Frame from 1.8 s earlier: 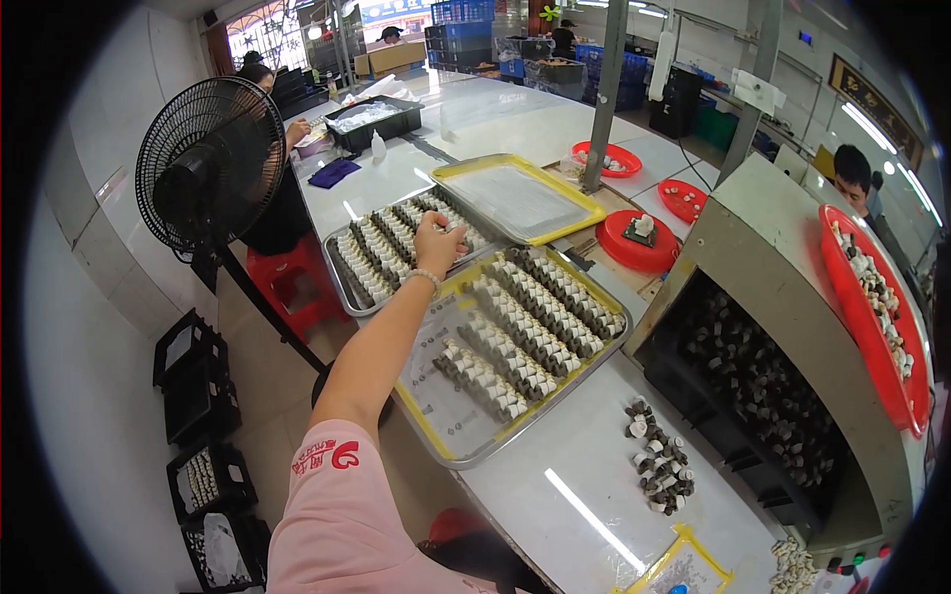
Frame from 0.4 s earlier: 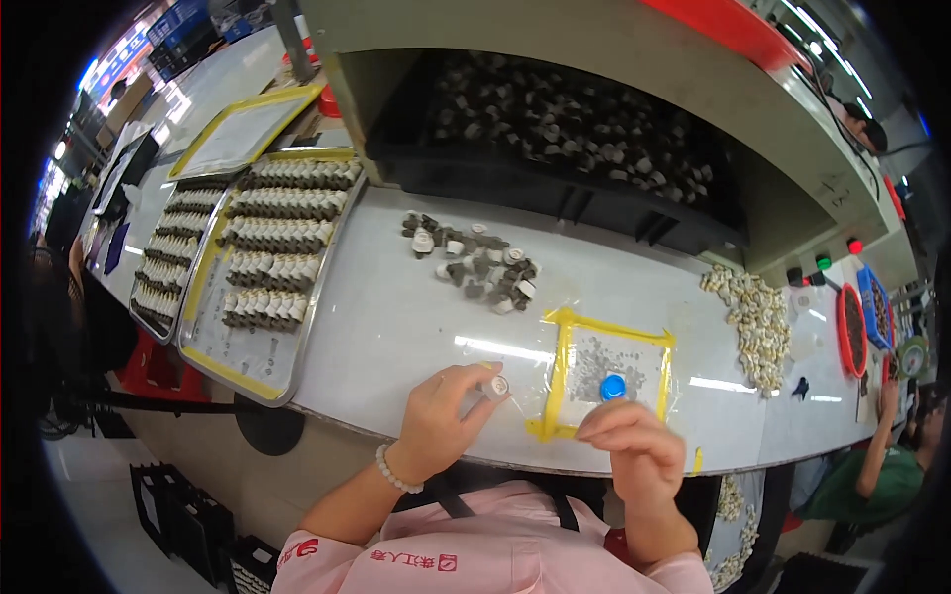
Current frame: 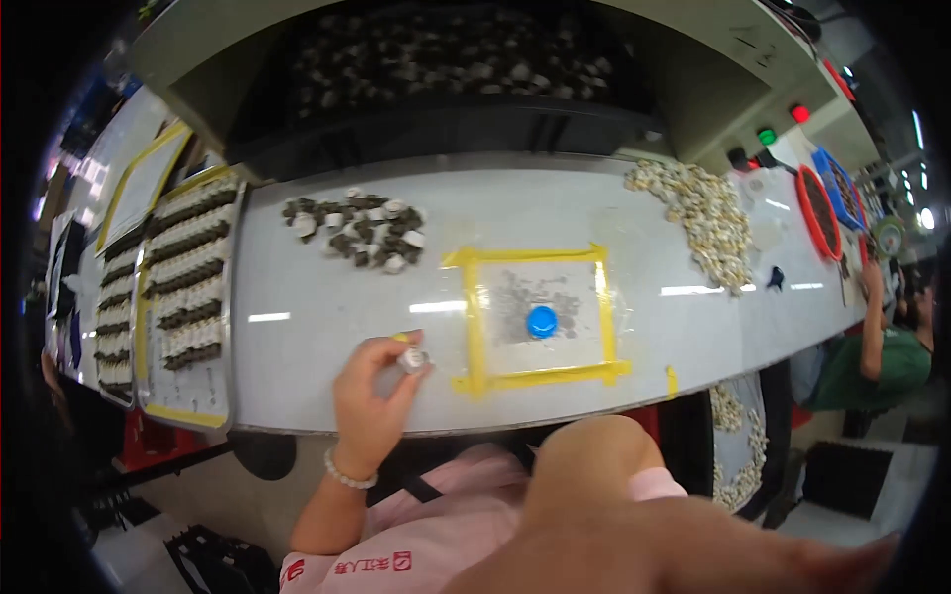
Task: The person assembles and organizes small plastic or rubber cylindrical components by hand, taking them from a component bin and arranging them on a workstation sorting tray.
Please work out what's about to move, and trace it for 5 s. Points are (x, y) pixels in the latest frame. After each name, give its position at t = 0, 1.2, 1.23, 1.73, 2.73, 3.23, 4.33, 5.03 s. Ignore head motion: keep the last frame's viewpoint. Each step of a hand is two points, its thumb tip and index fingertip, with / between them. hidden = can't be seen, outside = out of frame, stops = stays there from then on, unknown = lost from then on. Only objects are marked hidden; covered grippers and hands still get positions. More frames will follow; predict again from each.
white and dark brown plastic base piece: (412, 359) (430, 371) (429, 370) (459, 375) (485, 368) (488, 370) (457, 409) (465, 402)
small cream and gold plastic piece: hidden (666, 210) (666, 210) (564, 320) (550, 326) (511, 365) (477, 402) (484, 401)
left hand: (421, 370)/(403, 350) (434, 380)/(415, 361) (436, 381)/(415, 362) (468, 394)/(451, 361) (471, 383)/(474, 352) (473, 383)/(477, 355) (452, 426)/(450, 390) (457, 429)/(457, 390)
right hand: (650, 547)/(528, 570) (668, 217)/(675, 209) (666, 219)/(673, 210) (579, 331)/(569, 306) (561, 340)/(546, 312) (526, 378)/(506, 347) (489, 417)/(485, 388) (487, 413)/(484, 381)

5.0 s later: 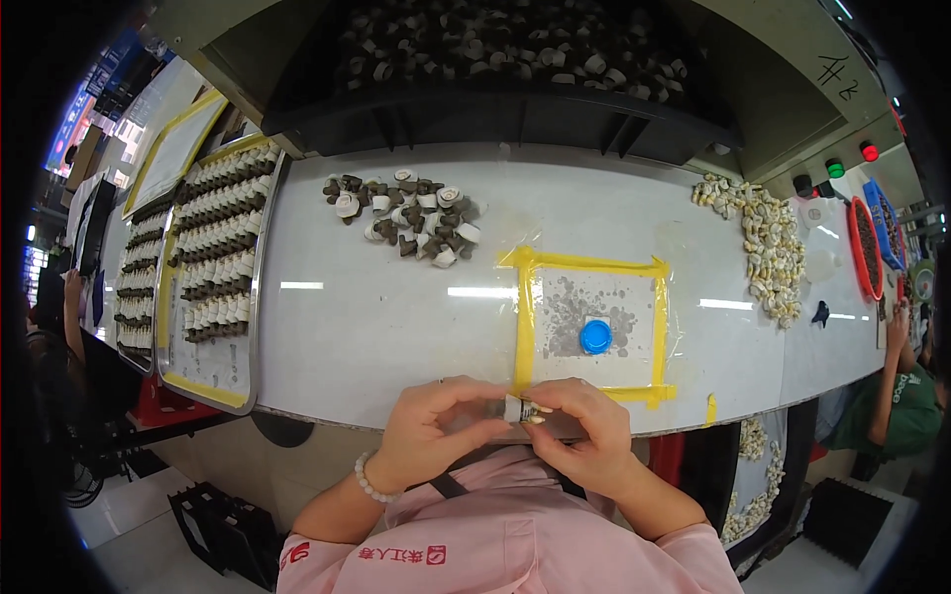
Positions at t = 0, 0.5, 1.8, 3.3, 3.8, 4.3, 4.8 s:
white and dark brown plastic base piece: (510, 408) (504, 416) (364, 384) hidden hidden hidden hidden
small cream and gold plastic piece: (532, 413) (528, 425) (376, 371) hidden hidden hidden hidden
white and dark brown plastic base piece: hidden hidden hidden (343, 208) (340, 225) (532, 394) (522, 382)
small cream and gold plastic piece: hidden hidden hidden hidden hidden (715, 288) (668, 322)
left hand: (498, 436)/(504, 395) (494, 435)/(497, 401) (378, 382)/(365, 364) (349, 222)/(330, 206) (352, 234)/(338, 220) (536, 413)/(537, 377) (527, 401)/(536, 361)
right hand: (532, 424)/(536, 393) (533, 432)/(525, 404) (548, 411)/(544, 391) (636, 378)/(638, 362) (754, 298)/(762, 277) (721, 304)/(724, 286) (672, 335)/(675, 314)

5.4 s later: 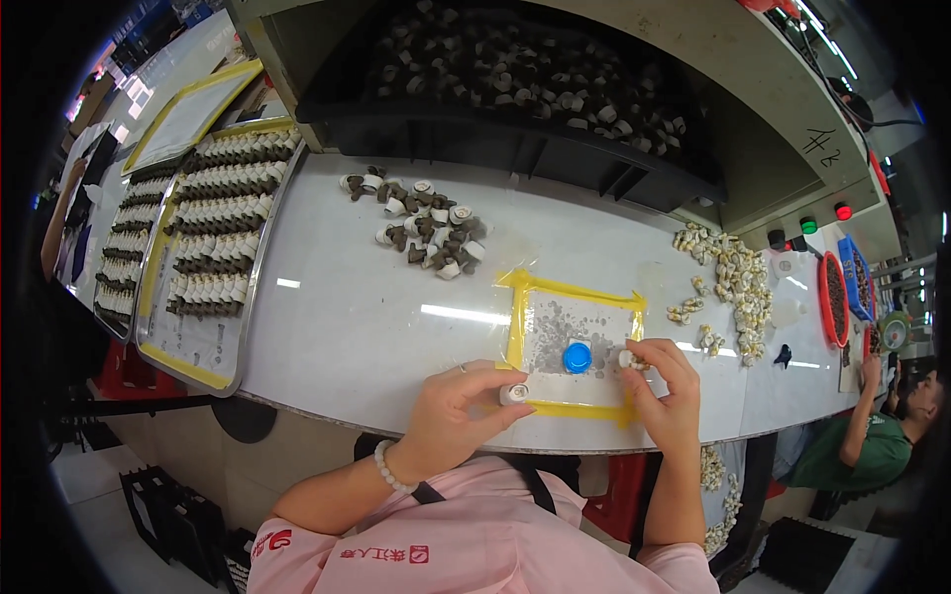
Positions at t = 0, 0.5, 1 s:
small cream and gold plastic piece: (630, 359) (586, 357) (585, 357)
right hand: (628, 372)/(632, 348) (590, 372)/(588, 346) (593, 371)/(586, 351)

